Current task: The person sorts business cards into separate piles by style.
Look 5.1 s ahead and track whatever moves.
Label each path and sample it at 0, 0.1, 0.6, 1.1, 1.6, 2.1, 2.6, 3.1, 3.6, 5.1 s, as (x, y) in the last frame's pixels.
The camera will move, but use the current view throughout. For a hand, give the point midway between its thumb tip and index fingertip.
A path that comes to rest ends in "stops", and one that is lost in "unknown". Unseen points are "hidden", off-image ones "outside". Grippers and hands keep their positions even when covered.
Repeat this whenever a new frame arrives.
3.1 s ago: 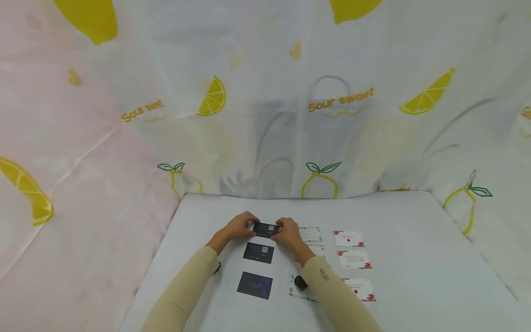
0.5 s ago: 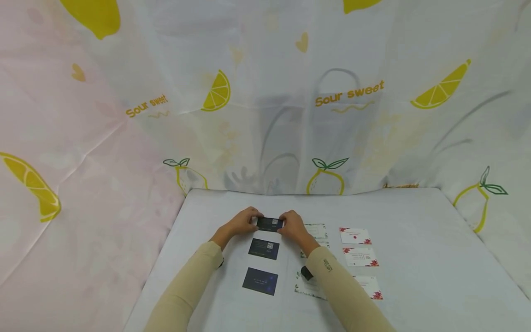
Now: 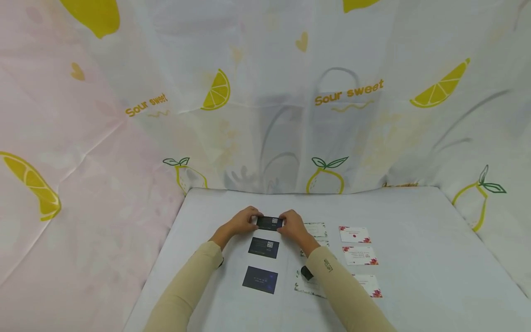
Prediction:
black business card with QR code: (264, 247) (264, 247) (264, 247) (264, 247) (264, 247) (264, 247) (265, 247) (264, 247) (264, 246) (266, 227)
left hand: (256, 223) (256, 223) (255, 223) (253, 222) (254, 230) (255, 241) (255, 244) (255, 245) (254, 247) (254, 229)
right hand: (274, 225) (275, 225) (274, 225) (276, 226) (273, 232) (271, 240) (270, 244) (267, 249) (268, 248) (270, 226)

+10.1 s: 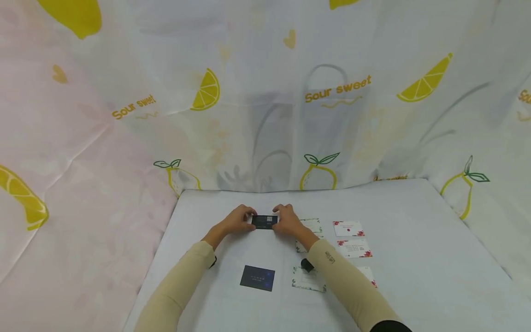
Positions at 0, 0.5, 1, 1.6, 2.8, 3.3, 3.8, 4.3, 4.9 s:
navy blue business card: (257, 279) (257, 279) (257, 279) (257, 279) (259, 277) (259, 277) (259, 276) (259, 272) (261, 256)
left hand: (250, 222) (250, 219) (250, 233) (251, 248) (248, 278) (249, 278) (248, 278) (249, 275) (250, 256)
right hand: (268, 220) (268, 218) (271, 230) (266, 245) (260, 274) (260, 278) (260, 279) (261, 270) (265, 252)

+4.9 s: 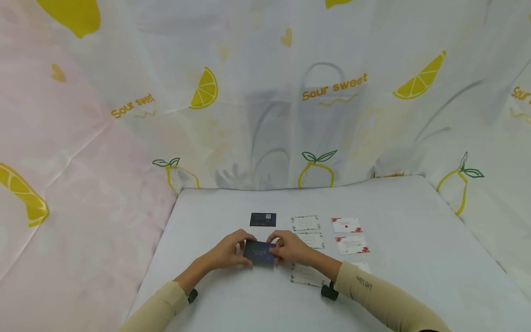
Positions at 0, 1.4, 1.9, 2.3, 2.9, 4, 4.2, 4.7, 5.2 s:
navy blue business card: (260, 253) (263, 220) stops
left hand: (249, 253) (254, 222) stops
right hand: (263, 249) (265, 221) stops

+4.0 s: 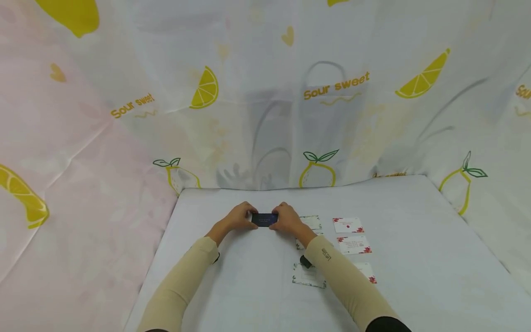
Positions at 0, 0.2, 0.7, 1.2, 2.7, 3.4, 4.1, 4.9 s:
left hand: (253, 221) (253, 222) (253, 221) (252, 220) (282, 218) (296, 222) (293, 222) (292, 221)
right hand: (266, 221) (267, 221) (267, 222) (267, 221) (314, 217) (310, 222) stops

